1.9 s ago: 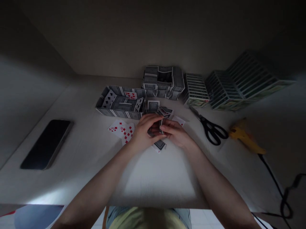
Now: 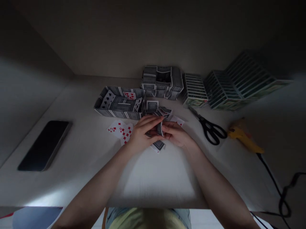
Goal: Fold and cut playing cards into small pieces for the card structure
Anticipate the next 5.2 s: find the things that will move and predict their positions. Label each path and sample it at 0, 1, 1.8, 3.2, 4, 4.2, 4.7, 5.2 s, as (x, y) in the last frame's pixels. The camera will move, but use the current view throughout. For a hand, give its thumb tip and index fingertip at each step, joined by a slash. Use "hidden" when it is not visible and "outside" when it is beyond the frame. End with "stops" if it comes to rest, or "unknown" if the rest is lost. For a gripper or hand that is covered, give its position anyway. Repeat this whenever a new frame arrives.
folded playing card with dark patterned back: (160, 128) (163, 127) (162, 126) (163, 127) (163, 127) (164, 126) (165, 127) (166, 131)
left hand: (164, 139)/(165, 120) (164, 139)/(164, 119) (160, 136)/(160, 120) (159, 135)/(160, 120) (159, 135)/(160, 120) (160, 134)/(160, 119) (162, 137)/(162, 120) (163, 139)/(164, 129)
right hand: (162, 128)/(158, 127) (163, 127)/(160, 122) (161, 127)/(160, 122) (164, 120)/(163, 121) (165, 120)/(164, 122) (166, 119)/(164, 121) (167, 118)/(165, 121) (163, 121)/(163, 124)

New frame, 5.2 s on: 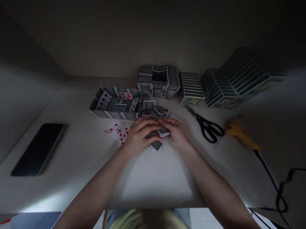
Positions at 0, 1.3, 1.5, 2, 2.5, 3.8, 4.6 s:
folded playing card with dark patterned back: (163, 130) (155, 127) (155, 127) (155, 129) stops
left hand: (160, 139)/(161, 129) (153, 123)/(154, 127) (153, 124)/(155, 125) (152, 126)/(155, 127) (152, 125)/(154, 129) (153, 129)/(157, 126) (152, 130)/(157, 128)
right hand: (160, 121)/(160, 123) (158, 124)/(160, 125) (158, 125)/(159, 125) (157, 127)/(159, 127) (155, 127)/(158, 128) (156, 126)/(160, 127) (156, 129)/(160, 129)

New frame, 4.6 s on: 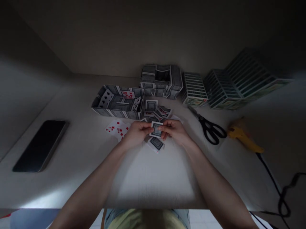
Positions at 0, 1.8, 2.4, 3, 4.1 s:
right hand: (158, 128)/(162, 129) (160, 125)/(158, 128) (160, 128)/(156, 123) (159, 129)/(159, 129) (158, 129)/(159, 135)

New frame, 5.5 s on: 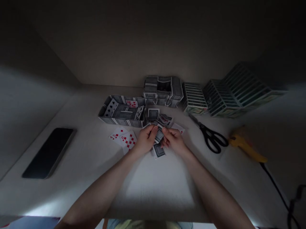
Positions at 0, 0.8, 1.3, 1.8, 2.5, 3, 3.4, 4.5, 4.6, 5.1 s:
left hand: (158, 128)/(156, 136) (158, 128)/(158, 136) (159, 130)/(160, 142) (161, 129)/(160, 141) (158, 127)/(159, 140) (157, 127)/(158, 138) (154, 126)/(152, 136) (158, 130)/(159, 130) (157, 129)/(159, 129) (157, 128)/(159, 127)
right hand: (163, 129)/(166, 141) (165, 128)/(164, 143) (163, 128)/(161, 142) (165, 128)/(161, 144) (160, 129)/(162, 142) (162, 128)/(161, 141) (159, 132)/(161, 142) (161, 131)/(161, 138) (161, 131)/(161, 137) (161, 130)/(159, 132)

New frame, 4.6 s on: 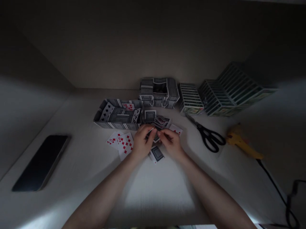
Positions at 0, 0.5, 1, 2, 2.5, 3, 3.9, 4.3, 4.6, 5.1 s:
folded playing card with dark patterned back: (156, 136) (157, 137) (158, 138) (159, 138) (159, 137) (159, 138) (160, 140) (160, 141) (161, 140) (160, 139)
left hand: (155, 132)/(156, 132) (154, 131)/(157, 130) (156, 133)/(158, 132) (157, 133)/(159, 133) (155, 131)/(158, 131) (156, 131)/(158, 132) (155, 133)/(158, 133) (155, 135)/(155, 139) (154, 134)/(152, 143) (152, 133)/(151, 141)
right hand: (159, 133)/(159, 139) (159, 132)/(157, 134) (160, 132)/(159, 135) (160, 133)/(161, 136) (159, 132)/(159, 133) (159, 132)/(159, 133) (159, 133)/(159, 134) (159, 134)/(161, 137) (159, 134)/(160, 138) (161, 132)/(164, 136)

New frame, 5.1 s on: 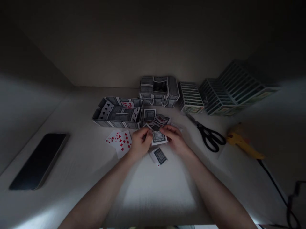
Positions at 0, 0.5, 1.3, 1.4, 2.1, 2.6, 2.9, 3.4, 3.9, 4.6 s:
folded playing card with dark patterned back: (159, 137) (159, 139) (160, 139) (160, 139) (160, 141) (162, 129) (158, 123) (157, 131) (157, 131) hidden
nine of diamonds card: (124, 141) (124, 141) (124, 141) (124, 141) (124, 141) (124, 141) (124, 141) (127, 143) (132, 141) (153, 137)
small pile of face-up red playing cards: (112, 139) (112, 139) (112, 139) (112, 139) (112, 139) (112, 139) (117, 142) (126, 148) (135, 153) (135, 153)
left hand: (151, 132)/(150, 140) (156, 135)/(151, 143) (158, 138)/(154, 145) (158, 137)/(153, 146) (154, 133)/(150, 144) (144, 130)/(144, 136) (133, 133)/(132, 131) (127, 153)/(121, 136) (130, 150)/(127, 135) (145, 131)/(144, 129)
right hand: (161, 130)/(163, 135) (157, 132)/(163, 137) (160, 128)/(166, 137) (160, 128)/(167, 137) (161, 131)/(164, 139) (168, 121)/(167, 132) (166, 122)/(163, 128) (168, 122)/(164, 128) (164, 123)/(162, 130) (153, 139)/(153, 131)

